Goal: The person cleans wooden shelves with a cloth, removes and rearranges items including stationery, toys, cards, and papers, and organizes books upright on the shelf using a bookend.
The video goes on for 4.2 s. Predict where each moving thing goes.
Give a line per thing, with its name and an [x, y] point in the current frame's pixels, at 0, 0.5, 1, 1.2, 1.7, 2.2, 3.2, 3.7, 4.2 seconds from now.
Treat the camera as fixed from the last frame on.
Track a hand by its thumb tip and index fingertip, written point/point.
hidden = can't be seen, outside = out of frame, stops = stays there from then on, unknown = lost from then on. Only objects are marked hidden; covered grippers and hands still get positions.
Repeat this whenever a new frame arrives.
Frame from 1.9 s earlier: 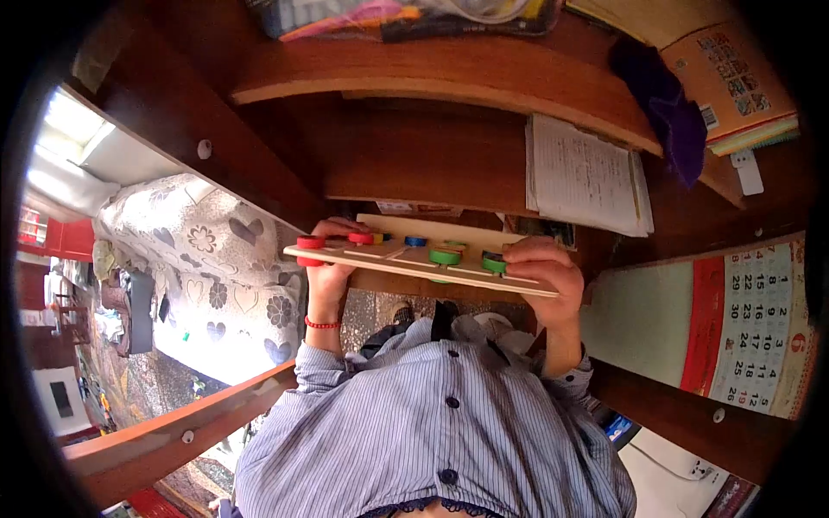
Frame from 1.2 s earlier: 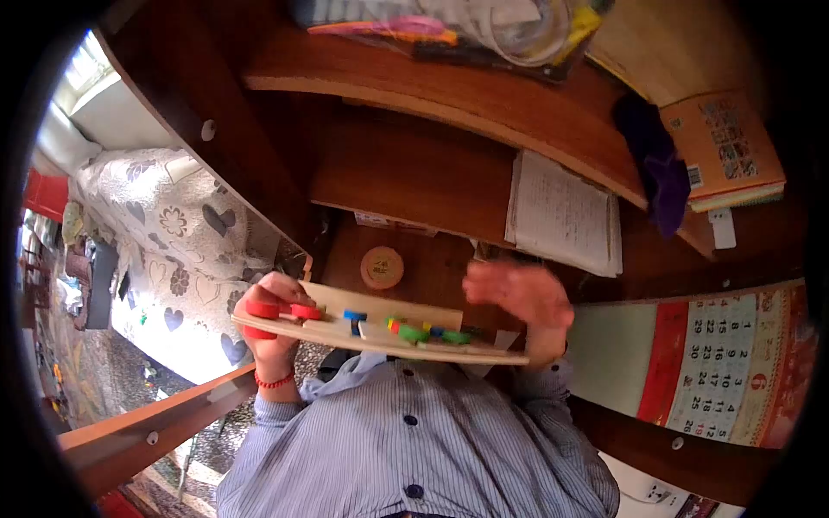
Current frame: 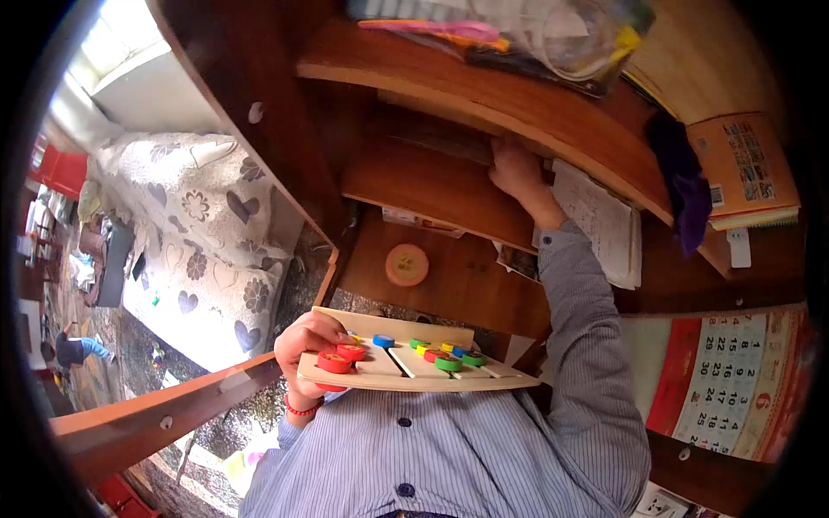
wooden sliding puzzle toy with colored discs: [408, 359] [427, 355] [437, 356] [419, 359] [400, 351] [371, 345] [419, 342] [396, 351] [394, 358]
purple cloth: [680, 179] [680, 179] [680, 179] [670, 164] [502, 212] [459, 159] [506, 212] [433, 163] [340, 163]
long brown wooden slats: [447, 139] [595, 207] [600, 228] stops
left hand: [356, 367]/[330, 352] [363, 347]/[344, 338] [375, 344]/[354, 339] [361, 352]/[341, 341] [348, 359]/[320, 353] [321, 366]/[308, 357] [367, 361]/[344, 341] [346, 372]/[329, 358] [352, 388]/[330, 373]
right hand: [494, 168]/[493, 146] [605, 235]/[622, 225] [725, 211]/[734, 200] [670, 150]/[688, 142] [497, 218]/[510, 208] [422, 148]/[433, 135] [495, 218]/[507, 222] [393, 151]/[403, 134] [329, 170]/[323, 140]

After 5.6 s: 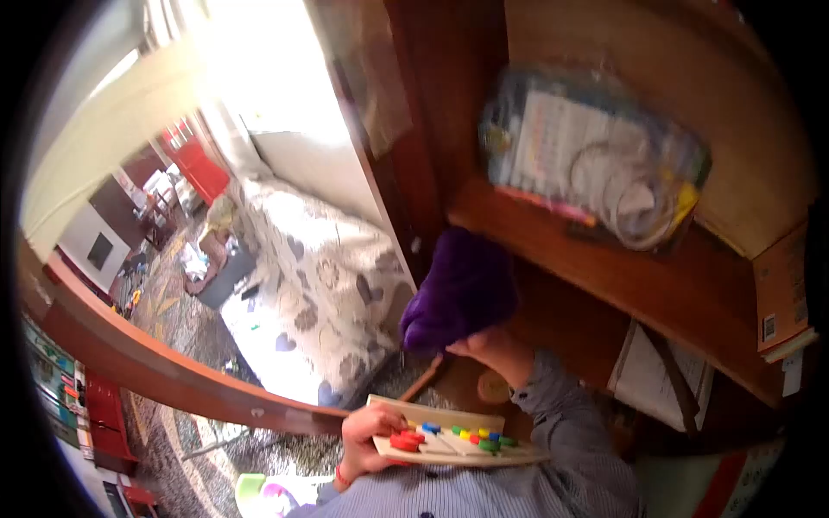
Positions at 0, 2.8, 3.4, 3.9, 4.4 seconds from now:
wooden sliding puzzle toy with colored discs: [451, 439] [397, 480] [399, 481] [406, 471] [412, 462]
purple cloth: [460, 287] [245, 397] outside [127, 330] [258, 52]
left hand: [415, 449]/[395, 436] [380, 490]/[363, 483] [373, 493]/[353, 492] [367, 498]/[354, 489] [387, 484]/[363, 478]
right hand: [424, 318]/[429, 283] [264, 409]/[232, 404] unknown

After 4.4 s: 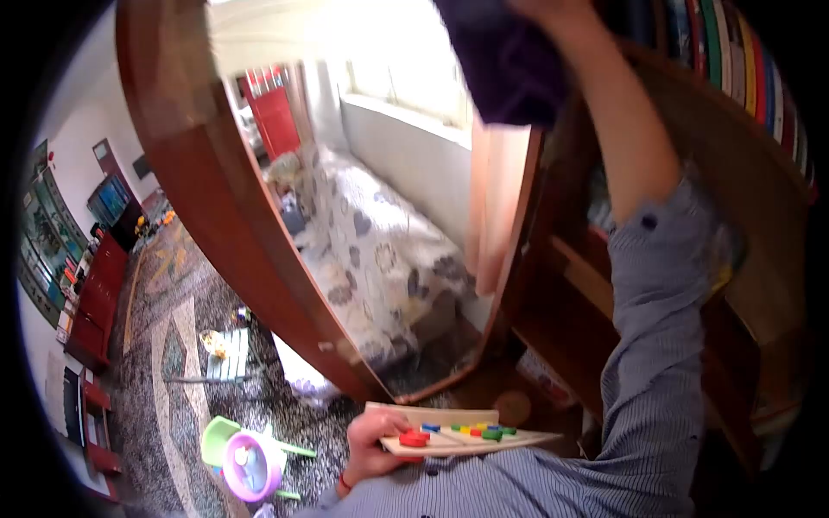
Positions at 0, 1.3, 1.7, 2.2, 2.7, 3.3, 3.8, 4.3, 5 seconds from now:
wooden sliding puzzle toy with colored discs: [456, 434] [474, 459] [435, 468] [405, 476] [401, 472] [375, 460] [385, 462] [402, 464] [407, 466]
purple cloth: [505, 58] [434, 323] [481, 290] [476, 351] [363, 381] [317, 272] [352, 394] [380, 402] [424, 391]
left hand: [425, 451]/[402, 440] [449, 472]/[433, 463] [407, 475]/[396, 457] [377, 481]/[367, 464] [379, 474]/[371, 459] [346, 459]/[337, 450] [351, 462]/[348, 448] [377, 467]/[374, 452] [386, 466]/[383, 453]
right hand: outside [439, 342]/[432, 319] [477, 269]/[513, 236] [473, 343]/[477, 336] [348, 399]/[344, 378] [421, 247]/[451, 218] [367, 414]/[368, 399] [384, 410]/[380, 390] [425, 388]/[433, 385]

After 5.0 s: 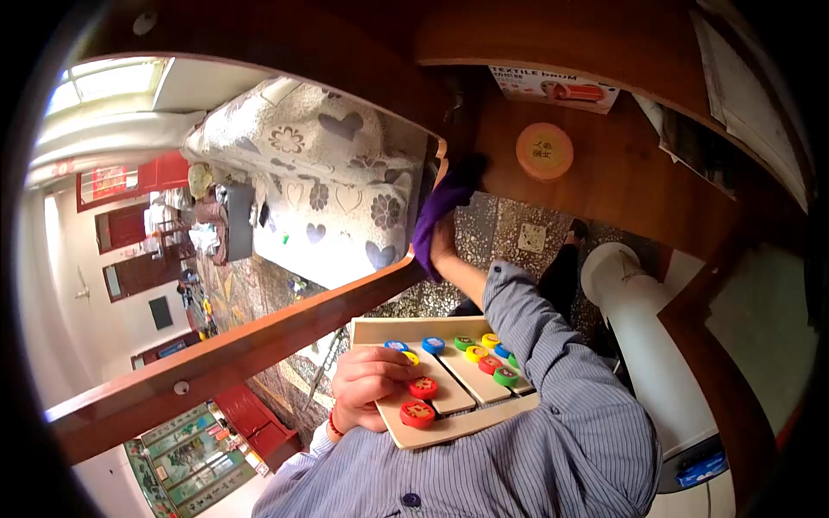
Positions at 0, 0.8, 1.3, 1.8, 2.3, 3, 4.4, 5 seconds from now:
wooden sliding puzzle toy with colored discs: [447, 378] [456, 368] [449, 364] [441, 375] [438, 379] [440, 383] [471, 384] [454, 405]
purple cloth: [440, 210] [425, 130] [470, 140] [456, 217] [433, 253] [457, 154] [319, 90] [297, 139]
left hand: [416, 404]/[400, 388] [425, 399]/[406, 381] [415, 397]/[399, 382] [411, 398]/[394, 385] [403, 395]/[390, 383] [408, 406]/[396, 394] [453, 413]/[426, 404] [437, 424]/[412, 420]
right hand: [436, 206]/[444, 193] [410, 162]/[413, 130] [478, 131]/[462, 128] [455, 207]/[442, 210] [433, 213]/[423, 226] [467, 126]/[458, 120] [285, 174]/[294, 121] [277, 242]/[278, 213]

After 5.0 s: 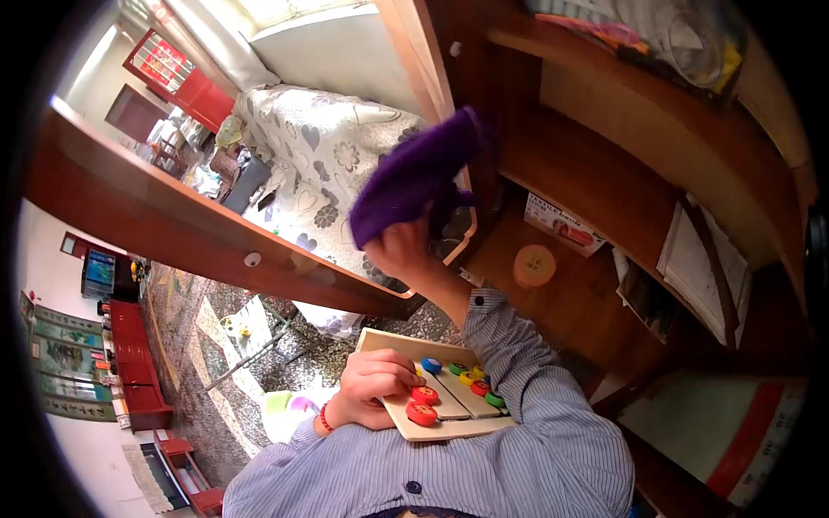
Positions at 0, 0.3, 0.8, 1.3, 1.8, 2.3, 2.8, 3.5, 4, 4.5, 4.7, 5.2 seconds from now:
wooden sliding puzzle toy with colored discs: [440, 388] [426, 384] [435, 379] [438, 389] [451, 398] [493, 363] [507, 342] [496, 326] [565, 251] [599, 158] [594, 149] [592, 155]
purple cloth: [417, 175] [273, 52] [382, 230] [320, 112] [456, 198] [571, 185] [552, 137] [620, 198] [596, 362] [612, 359] [605, 369] [619, 334]
left hand: [420, 402]/[404, 392] [391, 407]/[378, 387] [390, 397]/[377, 385] [398, 408]/[379, 390] [415, 412]/[398, 389] [451, 365]/[435, 349] [469, 350]/[454, 331] [418, 305]/[410, 296] [496, 188]/[498, 179] [557, 100]/[560, 100] [547, 88]/[548, 87] [540, 144]/[523, 126]
right hand: [358, 227]/[369, 210] [229, 83]/[268, 32] [399, 238]/[391, 226] [346, 124]/[342, 67] [448, 204]/[449, 180] [566, 202]/[573, 183] [534, 136]/[539, 116] [619, 206]/[632, 189] [618, 338]/[630, 313] [634, 337]/[637, 322] [631, 346]/[632, 333] [647, 325]/[646, 314]

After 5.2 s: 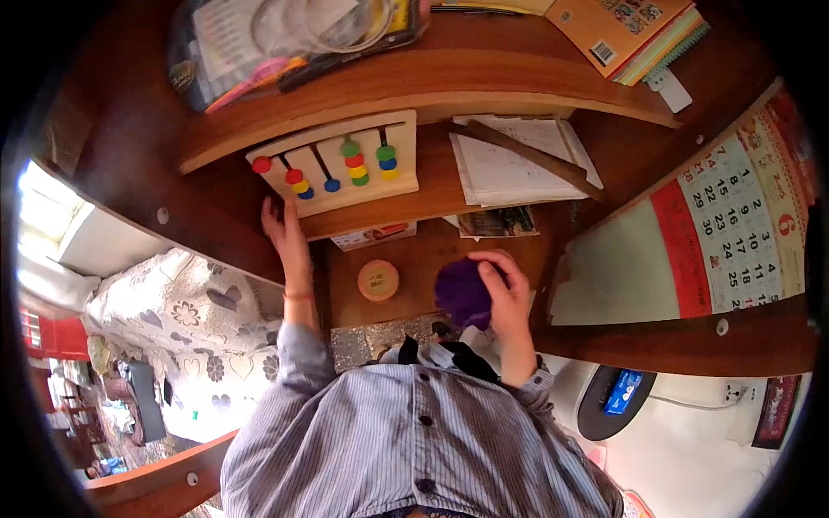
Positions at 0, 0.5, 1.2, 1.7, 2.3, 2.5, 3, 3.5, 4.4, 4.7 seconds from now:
purple cloth: [464, 293] [392, 294] [372, 315] [374, 317] [349, 317] [349, 316] [352, 314] [342, 311] [340, 345] [346, 335]
long brown wooden slats: [531, 155] [533, 157] [494, 164] [672, 49] outside outside [414, 155] [500, 166] hidden hidden
left hand: [291, 202]/[273, 196] [375, 291]/[380, 268] [360, 314]/[365, 292] [361, 314]/[367, 291] [337, 315]/[343, 294] [337, 318]/[343, 298] [340, 317]/[343, 296] [332, 314]/[334, 296] [341, 351]/[326, 338] [331, 335]/[333, 325]
right hand: [480, 266]/[474, 258] [503, 164]/[508, 139] [522, 192]/[525, 184] outside/[681, 4] outside outside [456, 147]/[500, 123] [531, 170]/[540, 208] [394, 133]/[403, 113] [400, 134]/[403, 118]

